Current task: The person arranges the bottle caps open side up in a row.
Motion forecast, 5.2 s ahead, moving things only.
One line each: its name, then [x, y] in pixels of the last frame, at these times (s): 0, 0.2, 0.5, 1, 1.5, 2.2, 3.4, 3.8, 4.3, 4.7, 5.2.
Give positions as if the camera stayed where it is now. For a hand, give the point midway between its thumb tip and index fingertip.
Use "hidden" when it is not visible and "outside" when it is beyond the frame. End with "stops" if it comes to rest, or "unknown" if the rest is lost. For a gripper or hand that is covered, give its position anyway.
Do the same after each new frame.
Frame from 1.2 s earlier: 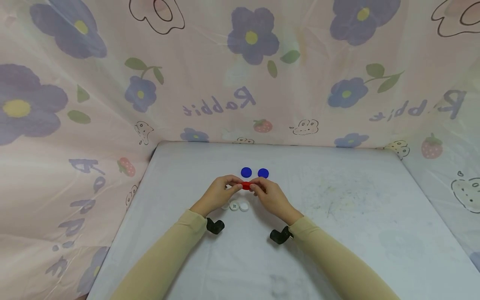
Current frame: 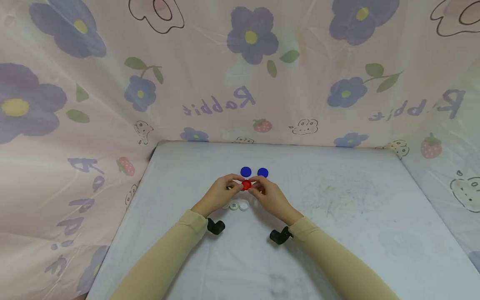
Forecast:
red bottle cap: [247, 185] [247, 185] [248, 187] [252, 193] [254, 202] [254, 206] stops
left hand: [246, 184] [248, 186] [249, 189] [252, 196] [255, 207] [253, 210] [249, 193] [243, 179] stops
right hand: [251, 187] [251, 188] [252, 190] [256, 197] [256, 206] [256, 209] [259, 199] [255, 179] [251, 171] [251, 174] [249, 176]

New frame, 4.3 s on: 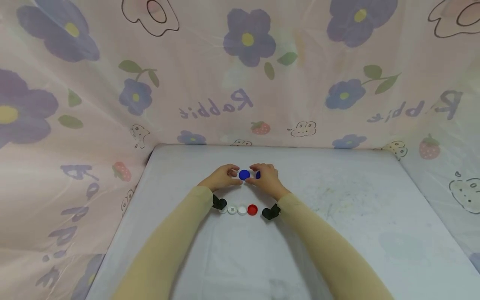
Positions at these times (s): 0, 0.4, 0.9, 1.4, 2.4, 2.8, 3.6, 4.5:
blue bottle cap: [245, 175] [245, 175] [243, 176] [243, 174] [246, 184] [246, 185] [248, 181] [249, 182]
left hand: [243, 176] [244, 179] [242, 180] [242, 177] [246, 187] [246, 187] [246, 182] [246, 182]
right hand: [250, 174] [249, 177] [247, 179] [247, 176] [250, 185] [250, 186] [255, 181] [255, 181]

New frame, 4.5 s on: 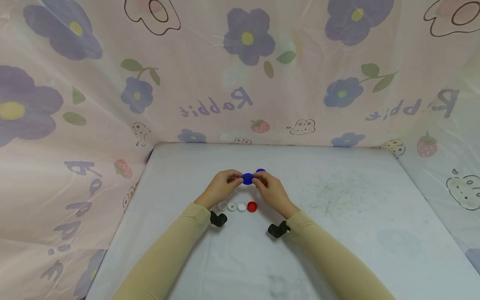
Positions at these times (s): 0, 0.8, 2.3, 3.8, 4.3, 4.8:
blue bottle cap: [248, 179] [250, 181] [260, 192] [263, 207] stops
left hand: [246, 180] [247, 180] [259, 194] [262, 210] stops
right hand: [255, 179] [255, 182] [265, 194] [266, 210] [266, 211] [267, 207]

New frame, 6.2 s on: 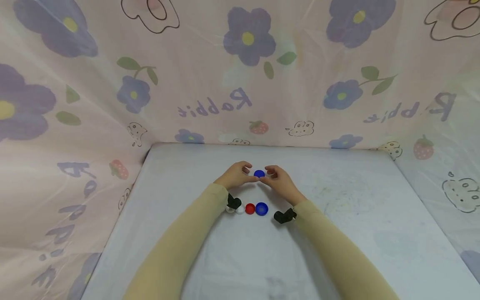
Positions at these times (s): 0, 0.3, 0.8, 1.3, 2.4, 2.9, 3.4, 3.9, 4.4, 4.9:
blue bottle cap: [259, 174] [259, 174] [257, 176] [257, 177] [258, 176] [256, 183] stops
right hand: [265, 174] [263, 174] [261, 178] [262, 176] [262, 176] [260, 183] [258, 184] [259, 183] stops

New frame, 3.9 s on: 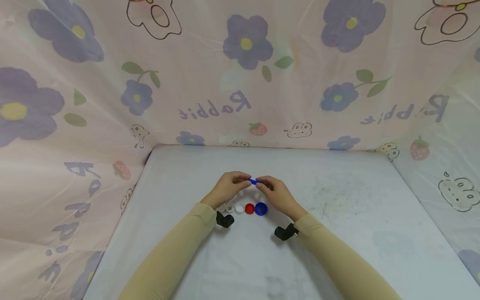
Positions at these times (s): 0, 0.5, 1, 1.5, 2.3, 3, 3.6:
blue bottle cap: [253, 182] [254, 181] [254, 181] [254, 181] [257, 184] [267, 192] [273, 201]
left hand: [253, 181] [253, 180] [252, 180] [252, 181] [256, 184] [267, 194] [273, 204]
right hand: [258, 183] [260, 183] [261, 182] [261, 182] [263, 185] [272, 193] [276, 205]

